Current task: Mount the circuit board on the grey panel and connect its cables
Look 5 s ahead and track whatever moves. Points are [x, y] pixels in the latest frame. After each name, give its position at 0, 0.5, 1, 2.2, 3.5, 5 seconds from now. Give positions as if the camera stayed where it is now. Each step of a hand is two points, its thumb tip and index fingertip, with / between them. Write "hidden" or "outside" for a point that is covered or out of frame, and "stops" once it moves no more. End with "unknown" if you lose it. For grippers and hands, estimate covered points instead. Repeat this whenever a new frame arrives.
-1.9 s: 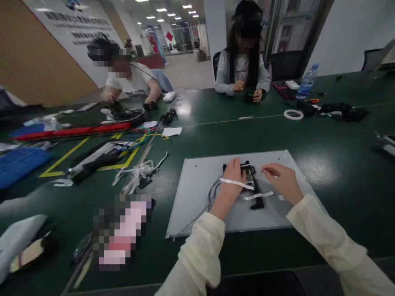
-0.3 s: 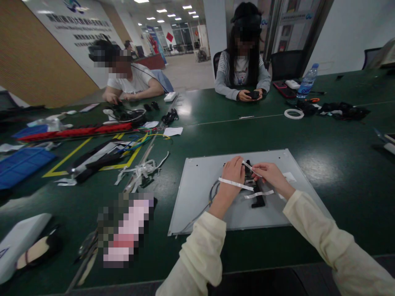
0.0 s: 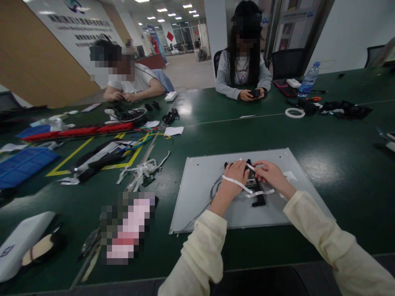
white tape strip: [238, 183] [238, 182] [238, 182] [238, 213] [248, 211] [238, 224]
left hand: [248, 170]/[247, 163] [248, 170]/[247, 163] [246, 172]/[248, 163] [247, 191]/[255, 188] [255, 193]/[252, 196] [239, 198]/[239, 199]
right hand: [254, 169]/[253, 167] [258, 174]/[255, 168] [265, 178]/[263, 171] [267, 190]/[268, 190] [267, 190]/[264, 185] [256, 225]/[252, 221]

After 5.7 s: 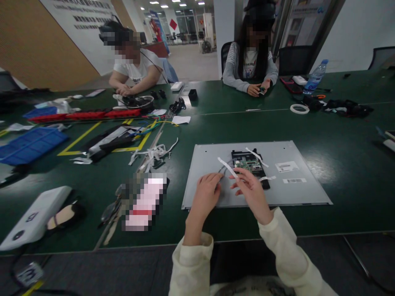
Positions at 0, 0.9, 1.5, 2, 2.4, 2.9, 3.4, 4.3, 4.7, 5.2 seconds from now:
white tape strip: [228, 168] [218, 174] [218, 173] [219, 172] [219, 174] [219, 173] [219, 174] [220, 175] [222, 176] [225, 180]
left hand: [217, 186]/[225, 176] [216, 189]/[219, 175] [214, 192]/[223, 174] [216, 188]/[216, 167] [217, 189]/[222, 179] [215, 190]/[220, 171] [213, 189]/[224, 172] [219, 183]/[221, 171] [222, 182]/[221, 166] [221, 176]/[219, 165]
right hand: [236, 179]/[234, 170] [223, 184]/[219, 181] [221, 184]/[218, 183] [226, 182]/[222, 177] [223, 186]/[219, 180] [224, 187]/[219, 182] [223, 187]/[217, 186] [225, 190]/[221, 197] [244, 201]/[238, 203] [284, 180]/[280, 167]

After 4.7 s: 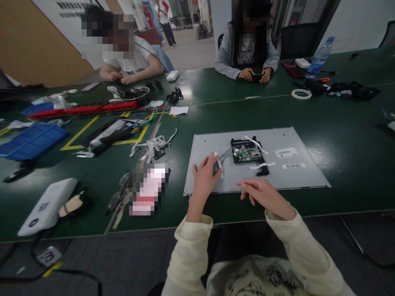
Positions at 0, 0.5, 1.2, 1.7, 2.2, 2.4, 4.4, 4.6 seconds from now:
grey metal panel: [252, 160] [252, 160] [252, 160] [287, 152] [327, 141] [330, 138] [328, 129] [328, 129]
circuit board in black bracket with cables: [247, 151] [247, 151] [247, 151] [247, 151] [247, 151] [247, 151] hidden [322, 117]
white tape strip: [219, 163] [224, 167] [293, 94] stops
left hand: [220, 170]/[218, 154] [219, 163]/[217, 153] [218, 176]/[211, 159] [217, 181]/[213, 165] [226, 185]/[230, 177] [228, 186]/[233, 179] [244, 151]/[247, 149] [245, 152]/[249, 150]
right hand: [241, 185]/[235, 189] [281, 166]/[277, 153] [272, 191]/[264, 162] [284, 173]/[297, 148] [302, 154]/[327, 142] [303, 150]/[331, 139] unknown

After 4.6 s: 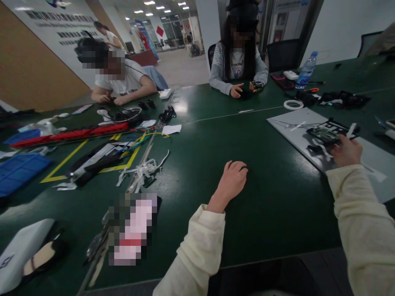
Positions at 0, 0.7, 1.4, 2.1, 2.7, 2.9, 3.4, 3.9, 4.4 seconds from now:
circuit board in black bracket with cables: [325, 135] [330, 115] [257, 158] [246, 169] [246, 171] [246, 172] [246, 173] [245, 169] [243, 173]
white tape strip: [351, 130] [351, 130] [351, 130] [351, 130] [250, 158] [250, 157] [243, 158] [217, 180] [224, 180]
left hand: [246, 175]/[250, 172] [245, 174]/[249, 171] [224, 156]/[220, 148] [234, 163]/[230, 152] [233, 165]/[228, 154] stops
right hand: [339, 138]/[345, 138] [339, 127]/[338, 122] [269, 155]/[264, 151] [259, 164]/[256, 162] [259, 165]/[257, 155] [261, 163]/[255, 156] [256, 162]/[250, 157] [231, 186]/[228, 187] [251, 171]/[246, 172]

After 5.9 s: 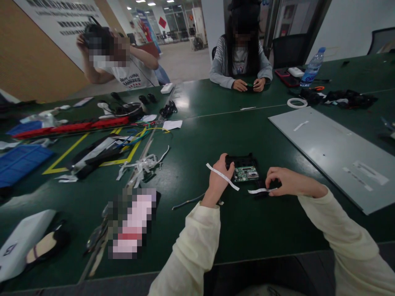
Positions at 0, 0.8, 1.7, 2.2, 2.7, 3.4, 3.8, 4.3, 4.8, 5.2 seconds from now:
grey metal panel: [335, 150] [335, 150] [335, 150] [335, 150] [335, 150] [335, 150] [335, 150] [335, 150] [335, 156] [333, 158]
white tape strip: [223, 176] [223, 176] [222, 176] [222, 177] [222, 177] [223, 176] [223, 176] [219, 174] [218, 174] [214, 172]
white tape strip: [260, 191] [211, 204] [211, 191] [208, 191] [207, 192] [206, 188] [209, 192] [207, 189] [205, 187] [200, 184]
white tape strip: [301, 126] [301, 126] [297, 128] [296, 129] [270, 148] [204, 196] [212, 200] [212, 195] [210, 195] [205, 193]
right hand: [270, 196]/[268, 190] [234, 184]/[227, 176] [297, 130]/[296, 125] [302, 111]/[302, 111] [309, 107]/[300, 106] [214, 206]/[207, 197] [214, 224]/[212, 196] [295, 151]/[294, 143] [303, 149]/[308, 144] [297, 152]/[304, 145]

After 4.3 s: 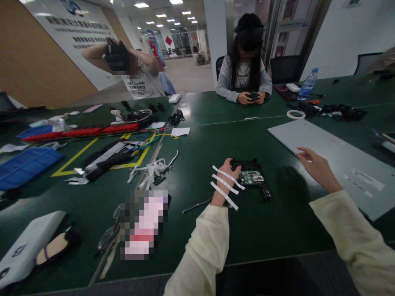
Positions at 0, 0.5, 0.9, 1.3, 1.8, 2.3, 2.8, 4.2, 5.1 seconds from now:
grey metal panel: [334, 160] [335, 158] [333, 160] [317, 165] [287, 173] [266, 180] stops
circuit board in black bracket with cables: [250, 175] [250, 174] [249, 175] [248, 169] [244, 165] [244, 162] [255, 170] [261, 169] [263, 168]
white tape strip: [228, 176] [227, 177] [225, 174] [220, 172] [217, 170] [217, 170] [232, 174] [239, 180] [269, 160]
white tape strip: [225, 183] [223, 183] [219, 180] [213, 179] [211, 178] [211, 177] [228, 180] [232, 184] [244, 177]
white tape strip: [224, 195] [222, 194] [219, 191] [215, 191] [215, 190] [217, 190] [230, 191] [232, 194] [244, 188]
left hand: [239, 166]/[233, 159] [242, 169]/[235, 159] [245, 168]/[236, 158] [242, 163]/[231, 154] [238, 160]/[228, 151] [237, 158]/[225, 150] [250, 164]/[240, 155] [259, 180]/[249, 153] [254, 160]/[251, 148]
right hand: [299, 155]/[298, 148] [306, 154]/[310, 150] [300, 157]/[306, 150] [288, 168]/[290, 157] [272, 193]/[266, 174] [277, 183]/[271, 166] [286, 174]/[280, 163] [285, 172]/[280, 161] [278, 169]/[276, 172]

